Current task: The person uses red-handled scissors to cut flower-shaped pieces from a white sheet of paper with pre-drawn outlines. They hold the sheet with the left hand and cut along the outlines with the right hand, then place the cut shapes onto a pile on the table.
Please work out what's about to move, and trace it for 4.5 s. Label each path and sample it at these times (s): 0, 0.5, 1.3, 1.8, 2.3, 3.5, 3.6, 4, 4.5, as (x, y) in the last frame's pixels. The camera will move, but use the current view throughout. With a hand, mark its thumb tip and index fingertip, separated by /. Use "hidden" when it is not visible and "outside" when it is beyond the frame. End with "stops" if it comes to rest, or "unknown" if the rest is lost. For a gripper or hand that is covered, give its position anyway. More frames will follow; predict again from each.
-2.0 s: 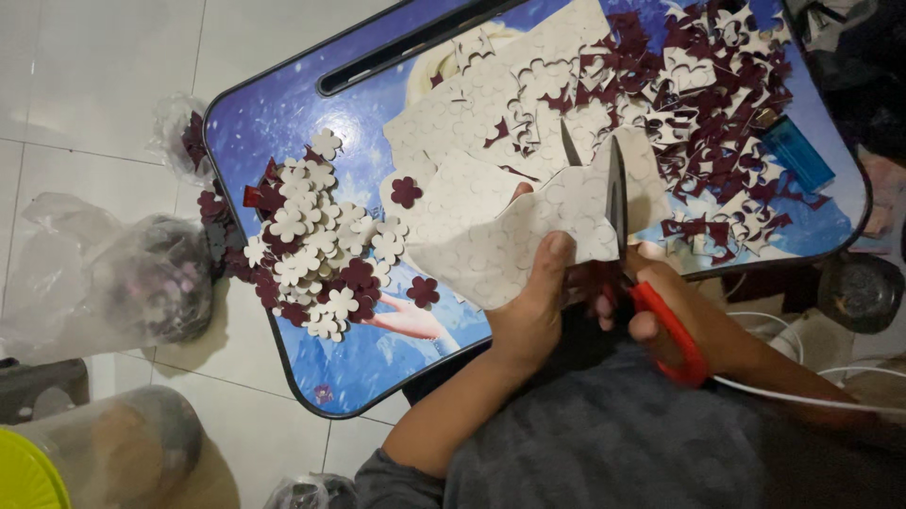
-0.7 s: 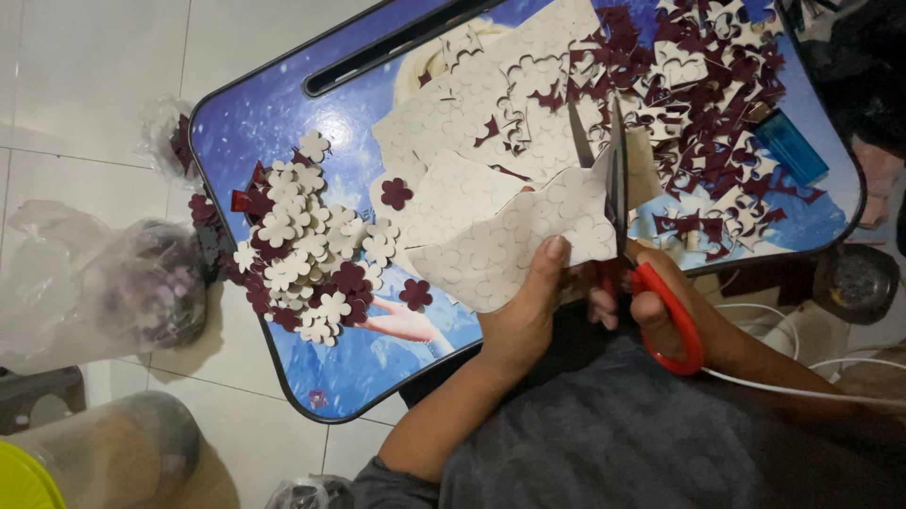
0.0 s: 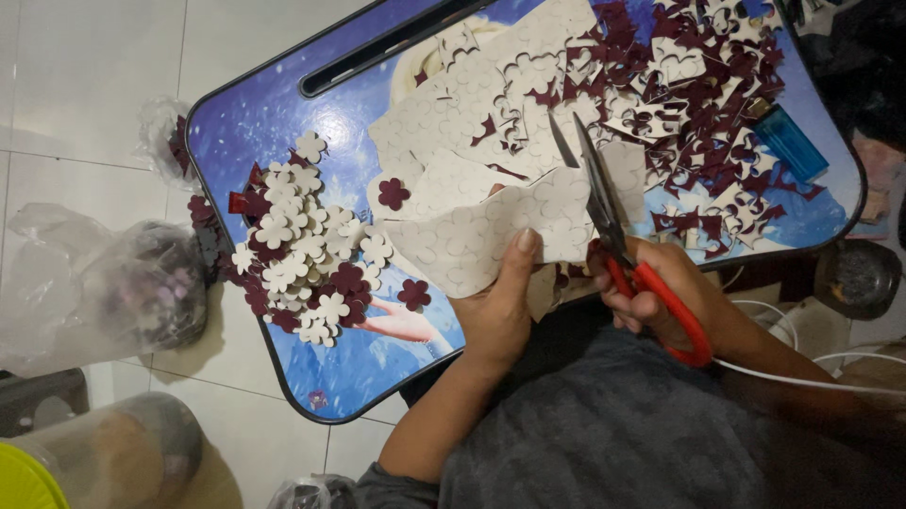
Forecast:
red-handled scissors: (623, 254) (619, 257) (728, 180) (785, 163) (725, 190) (781, 151) (854, 169) (627, 250) (641, 272)
long white and maroon strip with flower outlines: (493, 233) (477, 227) (561, 215) (594, 204) (574, 200) (663, 169) (773, 61) (629, 174) (629, 174)
small white and maroon piece with flower outlines: hidden hidden hidden hidden hidden (583, 181) (559, 136) (444, 123) (521, 198)
left hand: (525, 236)/(503, 199) (508, 230)/(498, 208) (516, 231)/(520, 217) (521, 234)/(514, 205) (543, 214)/(526, 169) (564, 183)/(569, 174) (532, 151)/(540, 137) (467, 160)/(447, 133) (514, 206)/(503, 190)
right hand: (650, 300)/(609, 290) (621, 297)/(619, 296) (639, 231)/(662, 203) (684, 205)/(717, 186) (692, 250)/(679, 219) (710, 158)/(759, 126) (737, 149)/(798, 114) (602, 302)/(605, 252) (661, 339)/(592, 251)

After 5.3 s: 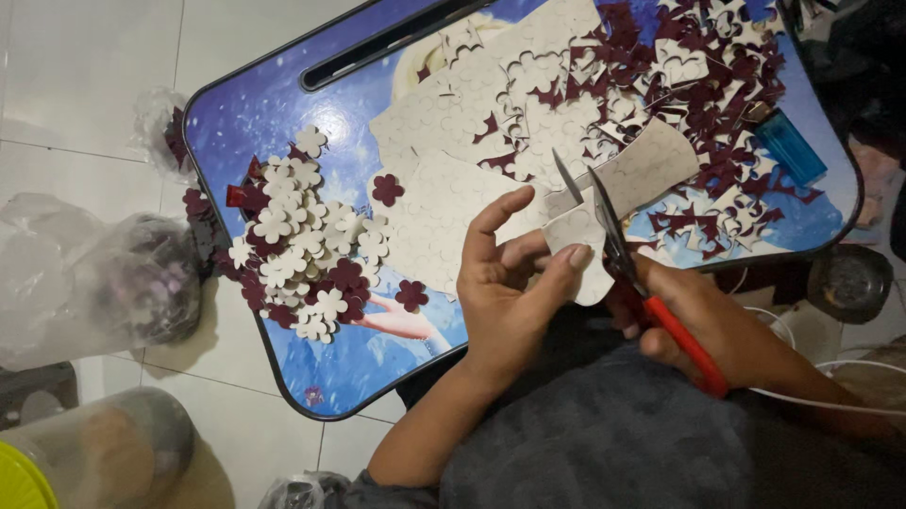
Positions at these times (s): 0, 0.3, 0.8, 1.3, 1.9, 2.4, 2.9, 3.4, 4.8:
red-handled scissors: (633, 283) (630, 283) (627, 287) (625, 288) (635, 295) (629, 294) (627, 297) (629, 303) (631, 279)
small white and maroon piece with flower outlines: (579, 254) (578, 259) (570, 264) (563, 263) (581, 274) (567, 270) (557, 267) (552, 267) (616, 265)
left hand: (574, 257)/(528, 194) (576, 261)/(529, 184) (573, 266)/(521, 176) (562, 261)/(514, 174) (579, 268)/(534, 179) (566, 266)/(521, 176) (554, 264)/(514, 178) (539, 257)/(507, 178) (597, 254)/(585, 252)
right hand: (648, 342)/(599, 292) (655, 347)/(590, 283) (656, 350)/(595, 283) (667, 348)/(599, 288) (672, 354)/(599, 287) (674, 352)/(598, 295) (664, 354)/(630, 332) (653, 363)/(642, 339) (656, 340)/(595, 298)

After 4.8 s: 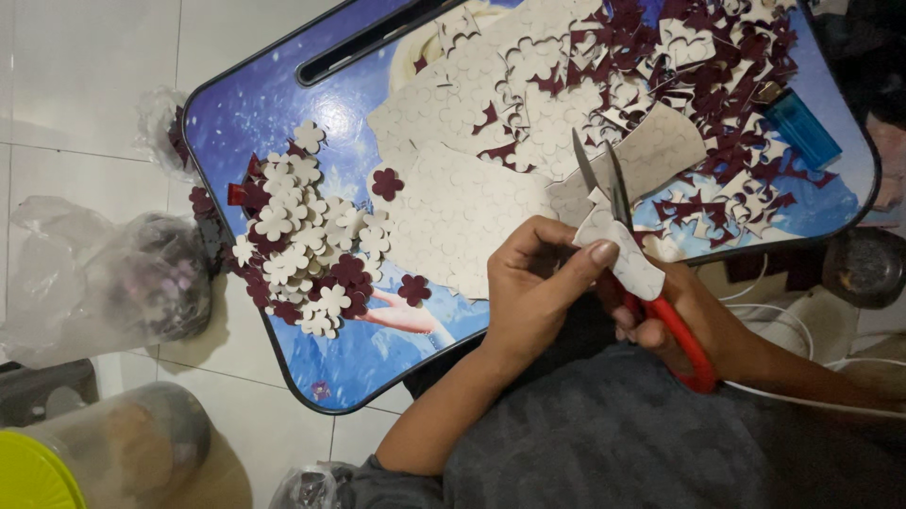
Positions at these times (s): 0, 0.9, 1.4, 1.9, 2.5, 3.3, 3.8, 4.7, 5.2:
red-handled scissors: (637, 269) (649, 286) (640, 285) (641, 286) (634, 262) (640, 277) (639, 276) (636, 284) (634, 286)
small white and maroon piece with flower outlines: (621, 254) (606, 277) (580, 276) (559, 266) (557, 200) (561, 215) (557, 208) (547, 194) (549, 186)
left hand: (601, 244)/(590, 242) (600, 261)/(586, 225) (573, 256)/(561, 222) (555, 248)/(540, 211) (575, 228)/(510, 154) (588, 228)/(557, 189) (579, 230)/(542, 181) (554, 227)/(513, 183) (553, 215)/(511, 165)
right hand: (663, 331)/(602, 288) (688, 338)/(610, 300) (684, 338)/(629, 314) (679, 344)/(619, 307) (650, 314)/(618, 301) (671, 330)/(589, 279) (675, 331)/(613, 304) (667, 338)/(633, 324) (655, 339)/(629, 319)

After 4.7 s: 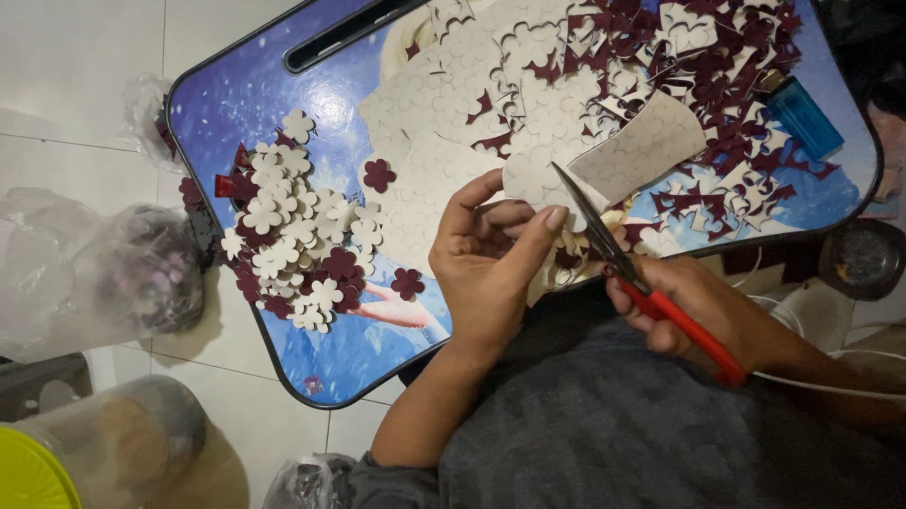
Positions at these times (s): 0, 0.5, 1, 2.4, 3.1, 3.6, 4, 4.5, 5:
small white and maroon piece with flower outlines: (544, 185) (546, 177) (591, 229) (575, 232) (544, 216) (535, 197) (552, 203) (557, 197) (562, 186)
left hand: (550, 220)/(509, 175) (549, 207)/(506, 156) (609, 237)/(587, 209) (595, 239)/(576, 188) (548, 226)/(514, 169) (535, 211)/(473, 150) (579, 230)/(520, 155) (579, 238)/(513, 149) (560, 228)/(495, 146)
right hand: (664, 333)/(630, 317) (652, 333)/(625, 312) (678, 327)/(596, 284) (685, 320)/(615, 292) (671, 323)/(604, 290) (660, 336)/(629, 313) (662, 329)/(603, 282) (679, 327)/(615, 293) (667, 338)/(635, 311)

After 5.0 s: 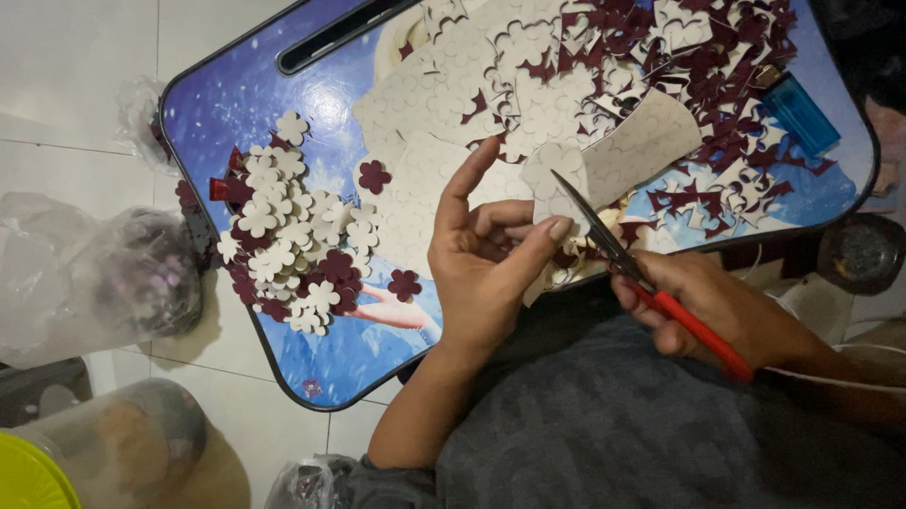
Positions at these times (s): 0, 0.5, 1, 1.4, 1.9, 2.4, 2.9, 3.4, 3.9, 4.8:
small white and maroon piece with flower outlines: (558, 185) (566, 178) (558, 177) (563, 199) (571, 215) (563, 211) (570, 220) (545, 205) (561, 205) (568, 203)
left hand: (557, 228)/(490, 145) (543, 218)/(476, 145) (545, 220)/(489, 150) (575, 232)/(556, 197) (602, 239)/(589, 209) (587, 224)/(568, 199) (591, 239)/(572, 206) (565, 232)/(554, 203) (573, 240)/(533, 171) (569, 240)/(524, 167)
right hand: (665, 337)/(633, 310) (660, 341)/(637, 315) (652, 339)/(628, 308) (658, 327)/(603, 292) (660, 328)/(608, 288) (655, 323)/(603, 290) (677, 328)/(601, 279) (662, 325)/(621, 304) (643, 335)/(598, 285) (653, 344)/(626, 304)

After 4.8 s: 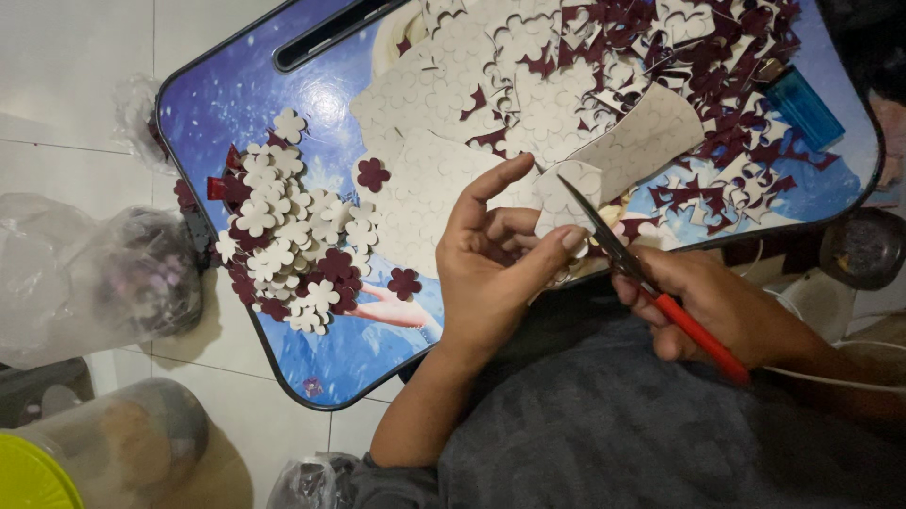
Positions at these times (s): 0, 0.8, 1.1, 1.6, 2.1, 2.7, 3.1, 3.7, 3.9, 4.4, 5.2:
small white and maroon piece with flower outlines: (569, 199) (599, 202) (609, 209) (607, 209) (602, 217) (597, 212) (593, 189) (591, 185) (583, 189) (601, 211) (597, 209)
left hand: (569, 237)/(524, 163) (580, 246)/(533, 166) (587, 254)/(535, 166) (571, 243)/(508, 154) (553, 232)/(493, 154) (544, 226)/(504, 165) (592, 239)/(568, 209) (602, 239)/(587, 215) (597, 237)/(580, 211) (599, 247)/(578, 214) (559, 238)/(535, 193)
right hand: (655, 341)/(628, 301) (654, 348)/(604, 265) (677, 353)/(592, 246) (681, 352)/(622, 294) (670, 351)/(647, 312) (658, 348)/(635, 309) (668, 337)/(596, 278) (657, 324)/(601, 273) (653, 324)/(606, 278) (678, 333)/(582, 248) (672, 330)/(627, 303)

